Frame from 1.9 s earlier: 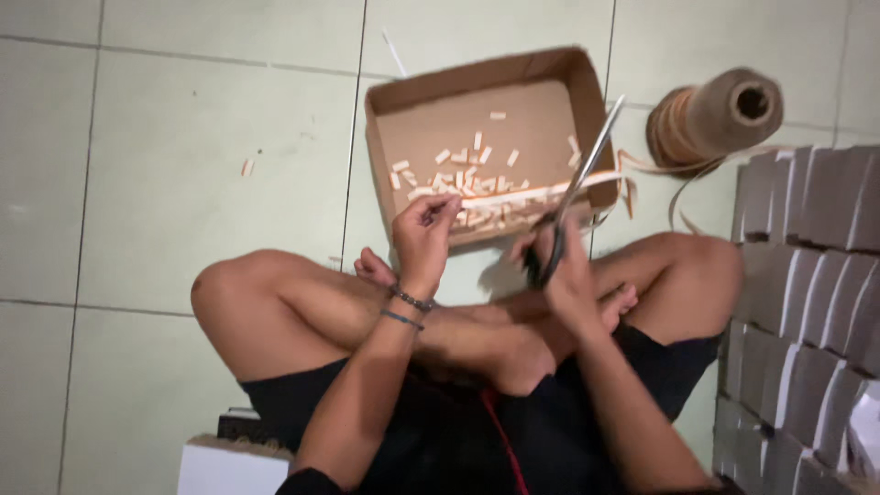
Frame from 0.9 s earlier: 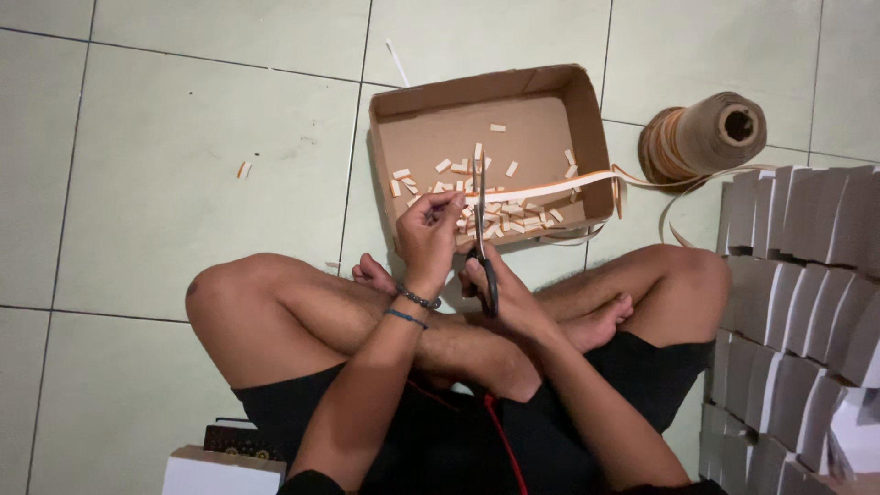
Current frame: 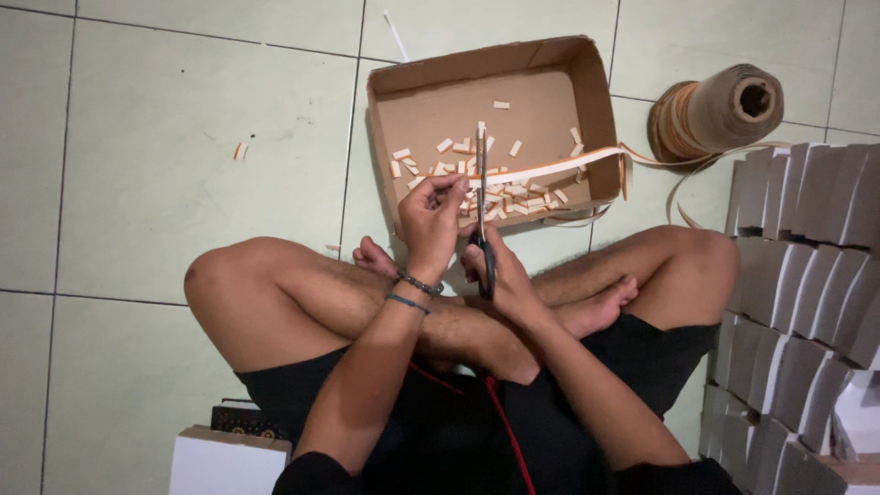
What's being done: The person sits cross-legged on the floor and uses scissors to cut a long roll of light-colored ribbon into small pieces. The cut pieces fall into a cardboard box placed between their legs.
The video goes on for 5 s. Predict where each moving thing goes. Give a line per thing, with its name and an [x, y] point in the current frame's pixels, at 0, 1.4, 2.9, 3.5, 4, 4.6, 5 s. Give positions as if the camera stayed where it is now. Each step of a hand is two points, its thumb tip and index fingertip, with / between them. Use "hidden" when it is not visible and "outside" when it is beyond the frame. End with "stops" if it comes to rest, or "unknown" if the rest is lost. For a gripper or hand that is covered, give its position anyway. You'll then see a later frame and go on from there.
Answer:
black-handled scissors: [481, 226] [543, 148] [514, 162] [515, 163] [522, 165] [524, 166] [536, 248]
long white ribbon with orange edge: [547, 169] [522, 179] [589, 176] [589, 177] [591, 176] [589, 174] [562, 179]
left hand: [463, 178]/[461, 174] [475, 190]/[475, 180] [484, 192]/[483, 183] [484, 194]/[485, 186] [485, 192]/[483, 184] [487, 195]/[488, 191] [471, 187]/[472, 185]
right hand: [468, 244]/[462, 237] [534, 184]/[542, 152] [496, 196]/[511, 165] [499, 197]/[511, 166] [496, 196]/[511, 164] [500, 196]/[515, 165] [537, 277]/[502, 256]

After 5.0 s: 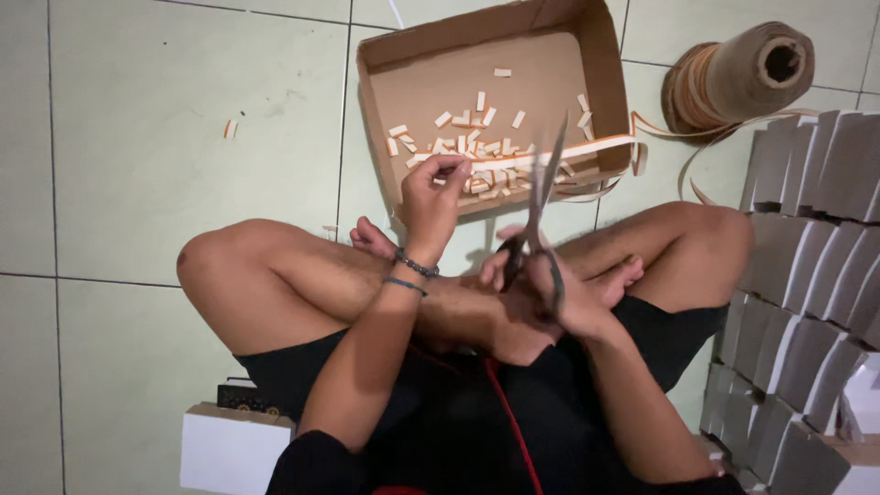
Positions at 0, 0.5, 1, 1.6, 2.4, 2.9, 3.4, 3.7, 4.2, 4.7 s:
black-handled scissors: [533, 231] [499, 228] [488, 205] [486, 207] [486, 207] [489, 205] [550, 134] [522, 135] [558, 131] [549, 134]
long white ribbon with orange edge: [564, 154] [552, 153] [550, 155] [551, 156] [548, 151] [553, 151] [596, 136] [611, 132] [619, 148] [618, 146]
left hand: [467, 164]/[468, 161] [464, 161]/[466, 155] [466, 156]/[465, 149] [465, 161]/[465, 157] [467, 163]/[467, 159] [471, 167]/[471, 161] [468, 168]/[463, 146] [467, 174]/[469, 156] [482, 177]/[481, 166] [479, 179]/[482, 169]
right hand: [533, 263]/[499, 239] [486, 244]/[477, 247] [473, 226]/[466, 217] [467, 224]/[465, 212] [472, 228]/[469, 219] [474, 222]/[469, 219] [524, 163]/[547, 141] [538, 167]/[540, 133] [533, 164]/[556, 137] [527, 171]/[546, 142]

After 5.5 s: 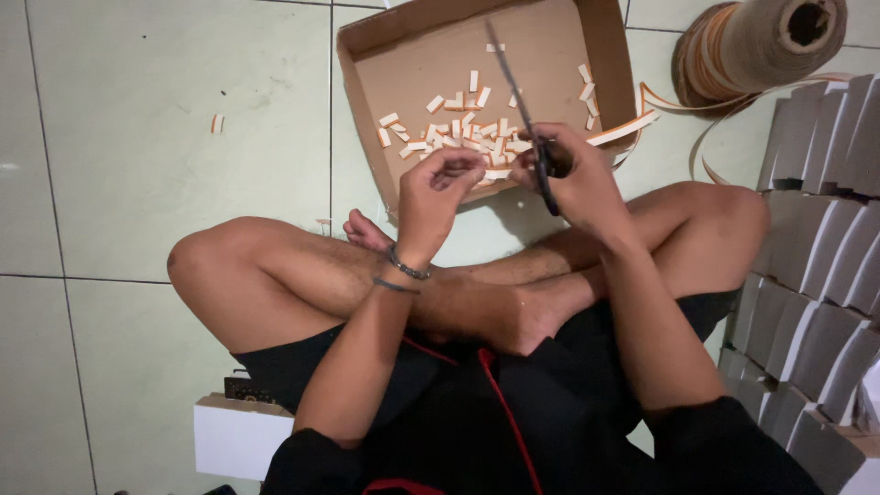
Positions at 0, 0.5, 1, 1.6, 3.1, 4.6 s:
black-handled scissors: [531, 135] [526, 132] [523, 133] [533, 129] [530, 138] [487, 187]
long white ribbon with orange edge: [610, 135] [595, 133] [592, 133] [593, 134] [590, 132] [553, 112]
left hand: [484, 170]/[479, 155] [484, 170]/[485, 163] [484, 171]/[486, 162] [483, 171]/[489, 165] [485, 175]/[488, 167] [462, 148]/[465, 142]
right hand: [508, 180]/[520, 134] [496, 178]/[513, 133] [496, 174]/[510, 135] [492, 174]/[513, 135] [498, 174]/[511, 138] [475, 213]/[468, 206]

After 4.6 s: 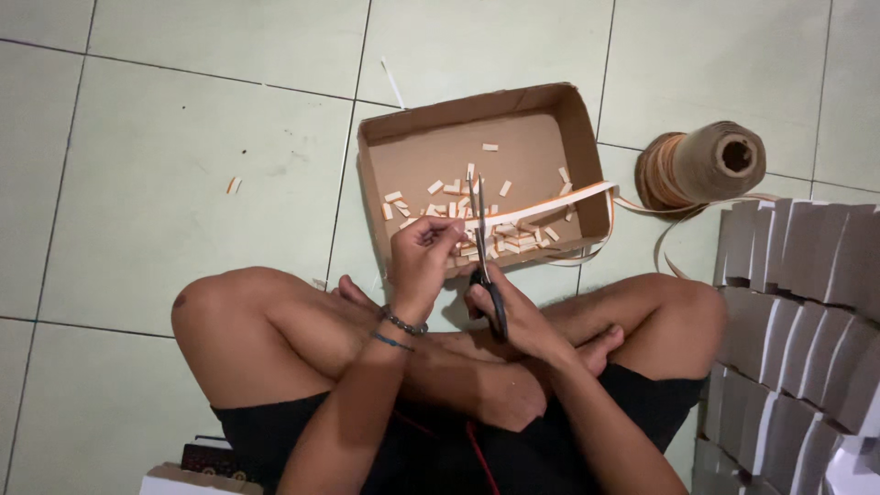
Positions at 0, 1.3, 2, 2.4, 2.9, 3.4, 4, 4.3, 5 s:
black-handled scissors: [483, 264] [482, 270] [532, 193] [517, 191] [532, 194] [540, 199] [547, 203] [565, 190] [535, 201]
long white ribbon with orange edge: [545, 206] [543, 213] [592, 195] [597, 201] [598, 205] [599, 203] [512, 244] [518, 229] [597, 211]
left hand: [466, 229]/[468, 224] [466, 230]/[467, 225] [473, 234]/[464, 232] [461, 236]/[469, 229] [463, 234]/[471, 226] [465, 230]/[473, 215] [478, 238]/[482, 227] [475, 236]/[462, 204] [490, 243]/[489, 228]
right hand: [471, 287]/[464, 279] [470, 289]/[465, 280] [536, 231]/[543, 203] [530, 226]/[530, 195] [515, 231]/[525, 198] [520, 242]/[524, 205] [526, 244]/[526, 211] [536, 237]/[540, 201] [504, 243]/[514, 206]

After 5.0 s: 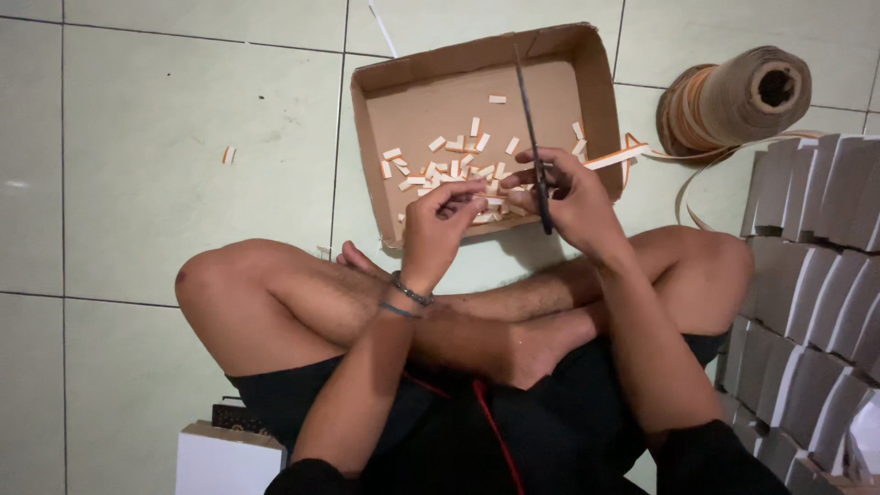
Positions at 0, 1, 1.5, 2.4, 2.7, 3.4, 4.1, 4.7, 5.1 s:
black-handled scissors: [536, 154] [513, 167] [514, 161] [502, 178] [506, 172] [525, 255] [479, 241] stops
long white ribbon with orange edge: [605, 161] [595, 166] [600, 165] [592, 168] [589, 170] [543, 201] [528, 202] [518, 201] [521, 199]
left hand: [489, 203]/[488, 186] [478, 197]/[478, 185] [480, 194]/[478, 180] [493, 208]/[490, 190] [486, 208]/[492, 201] [475, 189]/[476, 180] [462, 197]/[466, 191] stops
right hand: [503, 202]/[513, 161] [492, 207]/[501, 166] [493, 199]/[503, 160] [502, 212]/[502, 175] [498, 207]/[500, 168] [528, 281]/[495, 271] [468, 266]/[468, 259] [469, 261]/[461, 246] [474, 259]/[467, 240]

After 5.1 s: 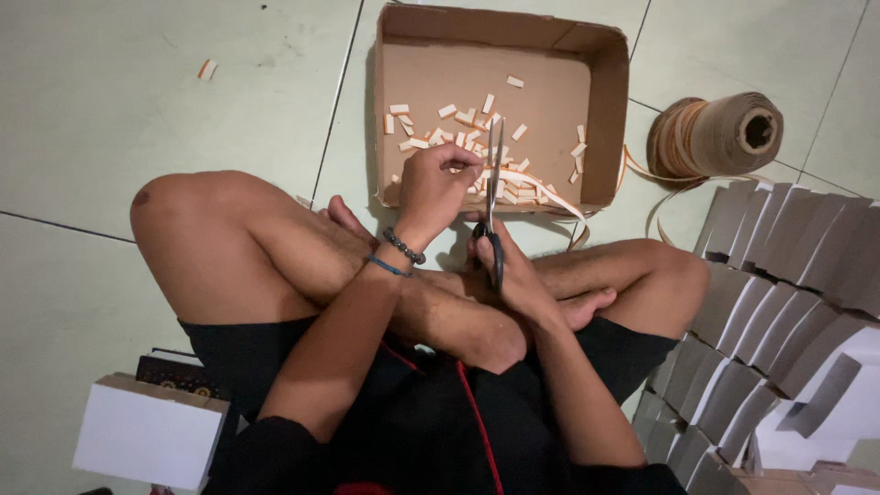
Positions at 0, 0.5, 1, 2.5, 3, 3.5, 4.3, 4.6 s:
black-handled scissors: [490, 217] [488, 222] [487, 219] [562, 146] [573, 156] [593, 148] stops
long white ribbon with orange edge: [536, 184] [536, 186] [537, 186] [525, 166] [529, 180] [551, 163] stops
left hand: [478, 169]/[483, 160] [477, 171]/[482, 164] [477, 172]/[482, 165] [476, 185]/[459, 134] [489, 171]/[489, 162] [493, 184]/[502, 178] [506, 185]/[505, 183] [493, 171]/[498, 168]
right hand: [479, 236]/[468, 217] [473, 238]/[467, 216] [471, 237]/[464, 220] [556, 187]/[578, 153] [545, 195]/[562, 153] [561, 178]/[582, 148] stops

